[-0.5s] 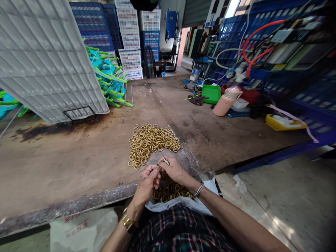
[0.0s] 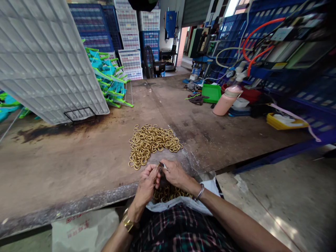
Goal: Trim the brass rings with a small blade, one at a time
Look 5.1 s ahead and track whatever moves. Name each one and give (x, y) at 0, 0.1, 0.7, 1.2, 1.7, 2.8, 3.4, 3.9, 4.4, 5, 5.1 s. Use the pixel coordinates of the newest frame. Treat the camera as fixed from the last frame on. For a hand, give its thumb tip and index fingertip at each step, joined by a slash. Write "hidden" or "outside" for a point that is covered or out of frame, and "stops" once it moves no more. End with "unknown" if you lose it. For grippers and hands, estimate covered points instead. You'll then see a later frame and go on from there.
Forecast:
small trimming blade with white handle: (164, 167) (162, 170) (165, 153) (162, 152) (173, 157) (168, 163) (162, 170) (164, 157) (169, 157) (177, 158) (177, 158)
brass ring: hidden hidden hidden hidden (164, 157) (160, 168) (158, 171) hidden hidden hidden hidden
brass ring: hidden hidden hidden hidden hidden (164, 156) (164, 156) (165, 159) (166, 162) (170, 166) (170, 165)
handful of brass rings: hidden hidden (153, 182) (149, 183) (151, 179) hidden hidden (163, 201) (170, 199) (169, 198) hidden
left hand: (158, 167)/(158, 171) (158, 167)/(158, 172) (155, 167)/(156, 174) (155, 172)/(152, 170) (153, 168)/(153, 169) (159, 170)/(159, 173) (159, 172)/(158, 177) (167, 189)/(168, 192) (174, 187)/(173, 189) (172, 190)/(174, 188) (175, 194)/(175, 187)
right hand: (164, 168)/(161, 168) (165, 171)/(161, 171) (167, 154)/(164, 151) (164, 153)/(162, 152) (166, 157)/(170, 163) (163, 163)/(163, 168) (166, 170)/(162, 167) (163, 158)/(165, 154) (168, 158)/(166, 157) (170, 162)/(170, 164) (170, 162)/(171, 163)

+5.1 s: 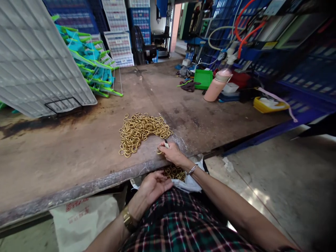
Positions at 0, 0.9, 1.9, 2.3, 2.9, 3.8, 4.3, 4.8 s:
small trimming blade with white handle: (166, 144) (162, 151) (153, 161) (153, 151) (144, 138) (162, 142) (159, 142) (156, 146)
brass ring: (159, 150) (155, 162) (149, 161) (149, 164) hidden hidden hidden hidden
brass ring: hidden hidden hidden hidden hidden (156, 146) (152, 149) (148, 151)
left hand: (164, 176)/(164, 170) (156, 165)/(157, 165) (149, 160)/(149, 166) (148, 166)/(150, 171) (119, 156)/(119, 156) (145, 150)/(146, 150) (146, 149)/(147, 153) (147, 152)/(150, 155)
right hand: (159, 148)/(160, 149) (155, 156)/(157, 160) (156, 163)/(152, 164) (158, 153)/(154, 153) (145, 139)/(143, 135) (158, 142)/(155, 143) (153, 143)/(152, 146) (150, 148)/(152, 153)

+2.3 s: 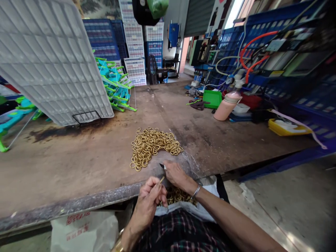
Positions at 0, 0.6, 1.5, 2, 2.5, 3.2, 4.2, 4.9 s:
small trimming blade with white handle: (163, 167) (155, 152) (173, 158) (169, 158) (167, 162) (164, 171) (162, 168) (156, 154)
brass ring: hidden hidden (166, 162) (162, 165) (159, 166) (159, 168) (159, 173) hidden
handful of brass rings: hidden (129, 173) hidden hidden hidden hidden hidden (149, 183)
left hand: (160, 182)/(162, 187) (130, 168)/(130, 169) (157, 164)/(157, 165) (157, 163)/(158, 168) (159, 167)/(161, 171) (159, 169)/(160, 175) (160, 175)/(160, 182) (151, 172)/(151, 174)
right hand: (168, 169)/(163, 168) (155, 153)/(154, 149) (168, 158)/(165, 159) (163, 159)/(163, 162) (161, 163)/(162, 169) (164, 172)/(162, 175) (167, 170)/(163, 169) (160, 155)/(159, 152)

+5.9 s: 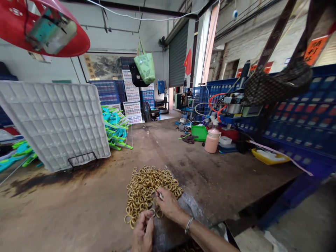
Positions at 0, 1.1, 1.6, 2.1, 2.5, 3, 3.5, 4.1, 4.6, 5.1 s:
small trimming blade with white handle: (160, 195) (171, 221) (168, 235) (163, 249) (161, 249) (161, 251) (168, 208) (170, 220) (168, 229) (169, 231)
brass ring: (152, 212) (165, 232) (160, 249) (158, 246) (156, 250) outside hidden hidden hidden hidden
brass ring: hidden (167, 208) (167, 208) (167, 208) (167, 208) (167, 208) (166, 213) (164, 220) (159, 238) (159, 239)
left hand: (154, 215)/(153, 213) (164, 231)/(164, 240) (158, 248)/outside (155, 247)/outside (155, 250)/outside outside (155, 249)/outside (156, 234)/(156, 239) (160, 240)/(163, 249) (158, 241)/(160, 251)
right hand: (158, 197)/(156, 199) (164, 223)/(168, 237) (160, 236)/(166, 251) outside (165, 250)/(159, 248) (167, 247)/(162, 245) (169, 211)/(169, 206) (169, 221)/(166, 219) (161, 231)/(164, 243) (161, 230)/(161, 240)

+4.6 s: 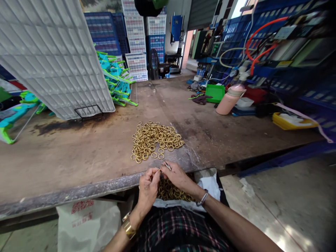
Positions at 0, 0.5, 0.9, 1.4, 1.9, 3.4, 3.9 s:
small trimming blade with white handle: (168, 166) (169, 167) (162, 173) (161, 174) (167, 160) (165, 165) (160, 172)
brass ring: (161, 156) (161, 156) (161, 156) (161, 156) (161, 156) (156, 170) (156, 170)
right hand: (161, 166)/(163, 173) (162, 166)/(161, 172) (165, 175)/(161, 175) (165, 176)/(161, 175) (169, 161)/(167, 159) (160, 165)/(159, 169) (162, 175)/(159, 174)

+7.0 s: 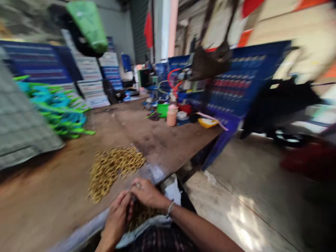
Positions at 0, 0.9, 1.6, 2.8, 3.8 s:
small trimming blade with white handle: (138, 185) (136, 191) (132, 202) (124, 177) (127, 192)
right hand: (133, 190)/(130, 193) (129, 192)/(129, 199) (135, 203)/(130, 203) (126, 178)/(125, 175) (121, 194)/(123, 198)

